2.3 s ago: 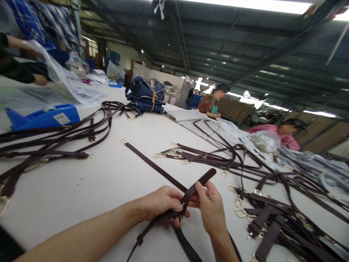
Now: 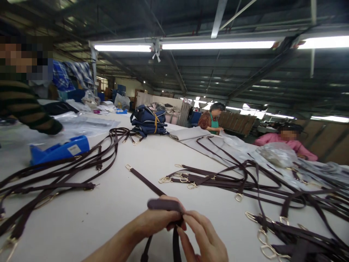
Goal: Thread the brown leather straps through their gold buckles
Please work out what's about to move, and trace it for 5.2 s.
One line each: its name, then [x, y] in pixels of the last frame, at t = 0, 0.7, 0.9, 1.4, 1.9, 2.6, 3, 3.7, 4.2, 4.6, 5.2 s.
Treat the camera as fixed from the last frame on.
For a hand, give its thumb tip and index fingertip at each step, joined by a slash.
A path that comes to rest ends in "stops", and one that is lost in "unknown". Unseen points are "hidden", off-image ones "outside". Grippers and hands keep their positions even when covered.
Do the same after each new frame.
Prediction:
long brown leather strap with gold clasp: [176, 240] [171, 256] [170, 255] [174, 246] [185, 240] [221, 215] [237, 224] [258, 244] [253, 241] [245, 253] [205, 210]
short brown strap with gold buckle: [147, 246] [143, 259] [144, 259] [152, 249] [170, 222] [147, 245] [151, 236] [155, 260] outside [154, 249] [151, 243]
left hand: [183, 220]/[186, 222] [182, 231]/[189, 233] [180, 227]/[186, 228] [179, 221]/[184, 221] [177, 215]/[179, 212] [175, 205]/[181, 202] [172, 197]/[174, 197] [189, 235]/[189, 235] [196, 255]/[196, 256] [186, 226]/[188, 223] [182, 222]/[187, 217]
right hand: [183, 227]/[181, 216] [194, 214]/[194, 213] [192, 217]/[192, 216] [188, 227]/[185, 226] [191, 222]/[190, 216] [206, 222]/[209, 235] [209, 225]/[213, 238] [187, 228]/[183, 206] [204, 221]/[195, 198] [202, 219]/[195, 217] [198, 222]/[190, 220]

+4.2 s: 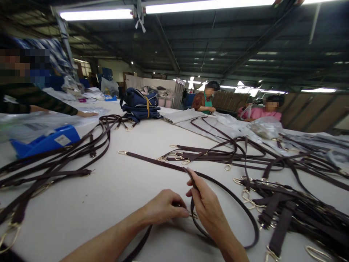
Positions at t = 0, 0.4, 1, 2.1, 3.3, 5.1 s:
long brown leather strap with gold clasp: [236, 198] [229, 208] [196, 180] [187, 181] [202, 212] [183, 187]
short brown strap with gold buckle: [146, 234] [152, 217] [148, 212] [147, 209] [149, 213] [148, 214]
left hand: [188, 216]/[188, 216] [179, 195]/[181, 192] [175, 192]/[180, 188] [175, 191]/[176, 186] [177, 199]/[178, 190] [173, 206]/[165, 205]
right hand: [195, 188]/[187, 172] [193, 187]/[187, 187] [190, 190]/[182, 190] [185, 190]/[179, 191] [187, 190]/[189, 204] [177, 213]/[176, 205]

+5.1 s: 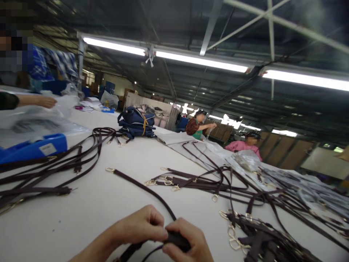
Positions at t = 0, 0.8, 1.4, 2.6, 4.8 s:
long brown leather strap with gold clasp: [173, 217] [192, 247] [174, 236] [177, 227] hidden
short brown strap with gold buckle: [134, 247] [156, 228] [154, 213] [155, 211] hidden
left hand: [162, 238]/[154, 238] [160, 201]/[159, 209] [160, 229]/[173, 222] [164, 223]/[168, 214] unknown
right hand: [165, 248]/[164, 238] [190, 224]/[190, 224] [170, 228]/[166, 222] [181, 224]/[170, 213] unknown

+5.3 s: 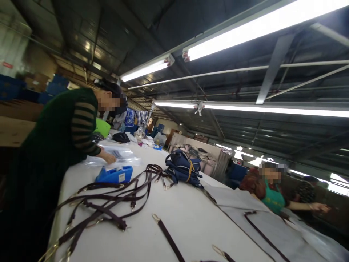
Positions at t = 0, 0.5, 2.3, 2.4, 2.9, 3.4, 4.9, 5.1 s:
short brown strap with gold buckle: hidden outside outside outside outside outside outside [322, 228]

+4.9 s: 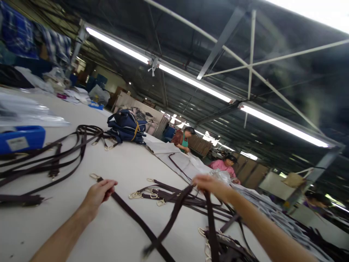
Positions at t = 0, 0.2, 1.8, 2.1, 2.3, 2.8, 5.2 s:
long brown leather strap with gold clasp: [158, 246] [171, 191] [169, 165] stops
short brown strap with gold buckle: [173, 217] [201, 155] hidden hidden hidden hidden hidden
long brown leather strap with gold clasp: hidden hidden hidden [158, 206] [148, 207] [148, 215] outside
left hand: [116, 183]/[116, 185] [121, 184]/[121, 189] [125, 218]/[129, 218] [128, 211]/[130, 214] [136, 222]/[134, 220] [136, 234]/[143, 230] outside
right hand: [201, 164]/[201, 164] [208, 157]/[206, 157] unknown

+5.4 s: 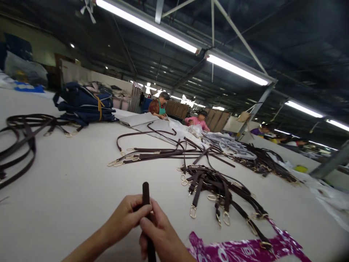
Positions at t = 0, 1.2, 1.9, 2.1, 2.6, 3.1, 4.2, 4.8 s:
long brown leather strap with gold clasp: [149, 237] [135, 227] [149, 203] [151, 202] [152, 201] [150, 204] [152, 211] [144, 235]
short brown strap with gold buckle: hidden [107, 241] [103, 234] [106, 230] [104, 229] [111, 227] [109, 235] [108, 251]
left hand: [154, 205]/[152, 216] [126, 190]/[125, 196] [128, 197]/[133, 190] [127, 194]/[137, 183] [130, 198]/[140, 182] [131, 204]/[143, 184] [142, 202]/[149, 196] [149, 208]/[147, 214]
right hand: [139, 215]/[140, 199] [129, 220]/[127, 239] [148, 196]/[145, 208] [151, 195]/[148, 209] [153, 195]/[149, 210] [149, 198]/[147, 213] [149, 198]/[144, 215] [140, 199]/[137, 201]

